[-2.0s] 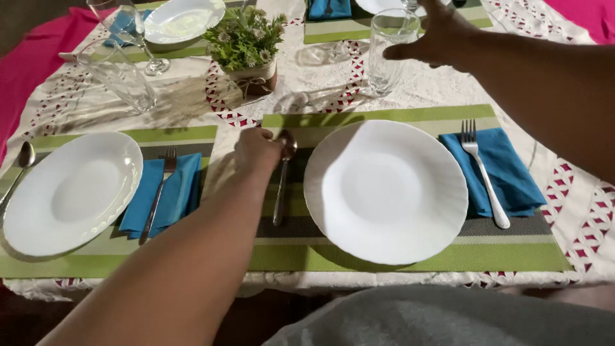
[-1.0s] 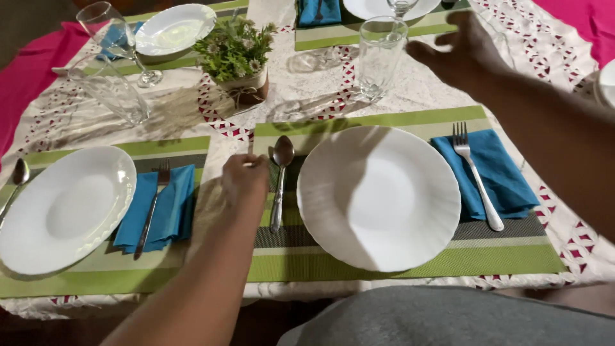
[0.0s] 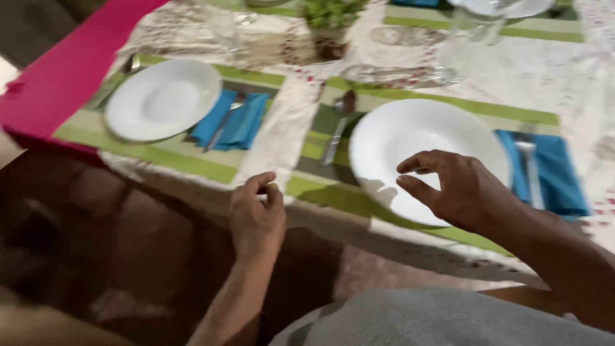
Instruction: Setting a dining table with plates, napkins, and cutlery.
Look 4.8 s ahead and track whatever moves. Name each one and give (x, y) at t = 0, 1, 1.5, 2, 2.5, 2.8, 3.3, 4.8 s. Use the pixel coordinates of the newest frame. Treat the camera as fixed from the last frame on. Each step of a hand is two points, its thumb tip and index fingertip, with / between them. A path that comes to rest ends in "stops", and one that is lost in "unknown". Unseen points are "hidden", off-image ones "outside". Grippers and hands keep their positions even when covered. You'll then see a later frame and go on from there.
left hand: (272, 185)/(271, 178) outside/(6, 326) outside outside outside outside outside outside
right hand: (396, 183)/(402, 174) (68, 273)/(80, 262) outside outside outside outside outside outside

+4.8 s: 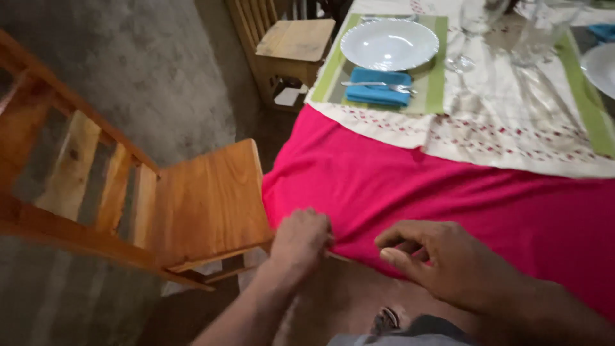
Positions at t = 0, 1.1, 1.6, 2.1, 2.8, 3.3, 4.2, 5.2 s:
silver fork: (382, 86) (382, 86) (382, 86) (382, 86) (382, 86) (382, 86) (434, 94) (443, 73)
silver spoon: (392, 17) (392, 17) (392, 17) (392, 17) (392, 17) (392, 17) (439, 8) (431, 37)
left hand: (328, 241)/(320, 241) (319, 161)/(321, 167) (333, 201)/(328, 212) (360, 156)/(363, 171) (399, 54)/(395, 70) (389, 33)/(384, 53) (427, 3)/(430, 1) (417, 16)/(418, 16)
right hand: (386, 254)/(381, 243) (292, 175)/(305, 171) (300, 232)/(316, 238) (331, 208)/(352, 211) (351, 77)/(362, 87) (371, 60)/(376, 68) (419, 59)/(417, 75) (477, 27)/(495, 40)

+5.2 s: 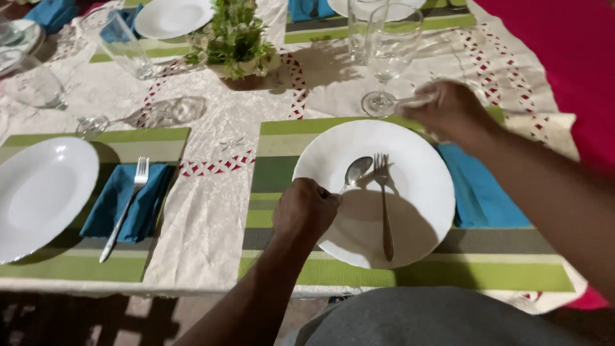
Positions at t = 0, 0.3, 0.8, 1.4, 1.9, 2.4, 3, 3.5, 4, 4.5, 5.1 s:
silver fork: (384, 202) (384, 202) (384, 202) (384, 202) (384, 202) (384, 202) (384, 202) (384, 202) (384, 202) (384, 202) (380, 169)
silver spoon: (346, 188) (350, 199) (338, 179) (338, 179) (338, 179) (338, 179) (338, 179) (338, 179) (338, 179) (338, 179) (347, 169)
clear wine glass: (388, 58) (401, 57) (387, 49) (370, 40) stops
green striped placemat: (394, 202) (394, 202) (394, 202) (375, 174) (374, 179) (377, 180) (388, 179) (389, 178) (395, 180) (394, 172) (394, 172)
left hand: (340, 201)/(323, 204) (341, 196)/(329, 200) (310, 148)/(302, 164) (276, 90)/(268, 99) (269, 86)/(261, 98) (252, 145)/(240, 148) (258, 207)/(245, 210) (262, 224)/(237, 238) (258, 223)/(234, 247) (328, 152)/(318, 152) (353, 174)/(332, 171)
right hand: (403, 122)/(418, 108) (387, 87)/(398, 70) (372, 77)/(379, 72) (517, 80)/(528, 83) (474, 99)/(484, 98) (550, 138)/(559, 157) (564, 206)/(581, 222) (538, 237)/(573, 257) (546, 244)/(572, 257) (493, 145)/(498, 125) (373, 184)/(385, 178)

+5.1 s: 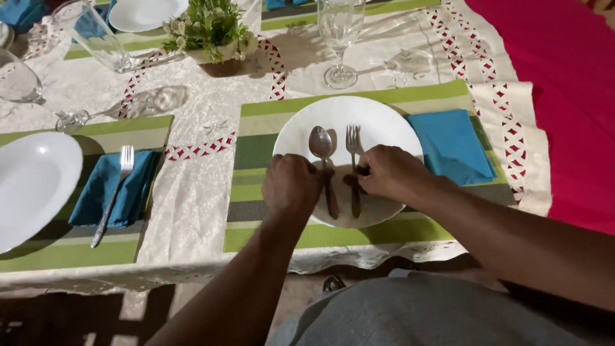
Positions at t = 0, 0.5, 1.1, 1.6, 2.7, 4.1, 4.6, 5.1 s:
silver fork: (355, 169) (457, 152) (455, 160) (455, 160) (455, 160) (322, 204) (312, 156) (320, 199)
silver spoon: (326, 170) (331, 171) (331, 171) (339, 176) (258, 152) (267, 161) stops
white dinner plate: (348, 160) (349, 161) (355, 166) (360, 170) stops
left hand: (330, 175)/(310, 173) (281, 162)/(275, 162) (284, 165)/(281, 166) (349, 182)/(318, 147) (262, 158)/(242, 164) (313, 165)/(323, 185) (309, 160)/(324, 178) (321, 172)/(340, 185)
right hand: (352, 183)/(365, 176) (453, 163)/(474, 171) (398, 123)/(413, 119) (486, 135)/(493, 136) (459, 111)/(466, 109) (319, 139)/(318, 138) (325, 129)/(326, 141) (337, 127)/(339, 133)

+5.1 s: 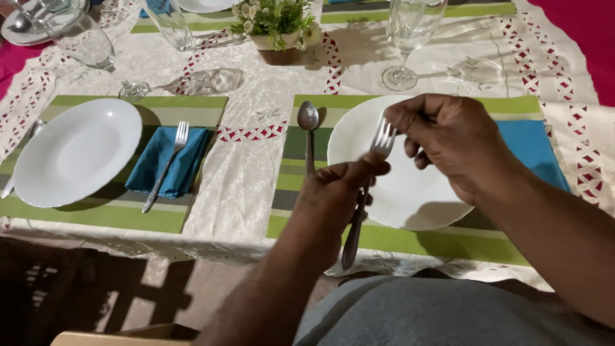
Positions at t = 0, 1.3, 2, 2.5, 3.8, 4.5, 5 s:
silver fork: (367, 183) (392, 174) (579, 133) outside outside outside outside
left hand: (371, 157)/(386, 173) (373, 132)/(374, 127) (503, 158)/(495, 158) outside outside outside outside
right hand: (392, 116)/(391, 123) (406, 133)/(398, 140) (574, 152)/(554, 168) outside outside outside outside

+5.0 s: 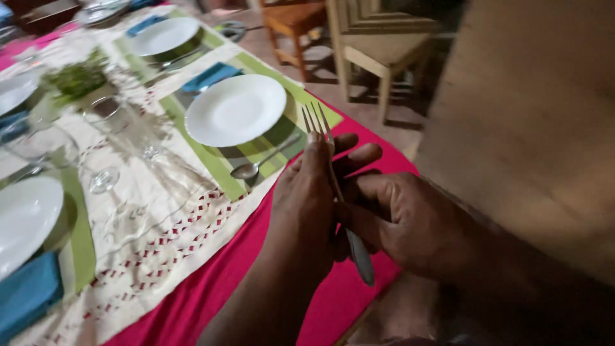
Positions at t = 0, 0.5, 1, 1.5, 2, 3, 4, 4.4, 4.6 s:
silver fork: (336, 187) (414, 98) (407, 47) (314, 6) outside outside outside outside outside
left hand: (313, 133)/(353, 142) (372, 93)/(399, 97) (372, 48)/(394, 51) outside outside outside outside outside outside
right hand: (335, 213)/(337, 236) (421, 108)/(416, 124) (413, 50)/(404, 64) (321, 16)/(312, 24) (274, 7)/(268, 16) outside (130, 5)/(122, 4) (119, 8)/(114, 9) (121, 23)/(122, 24)

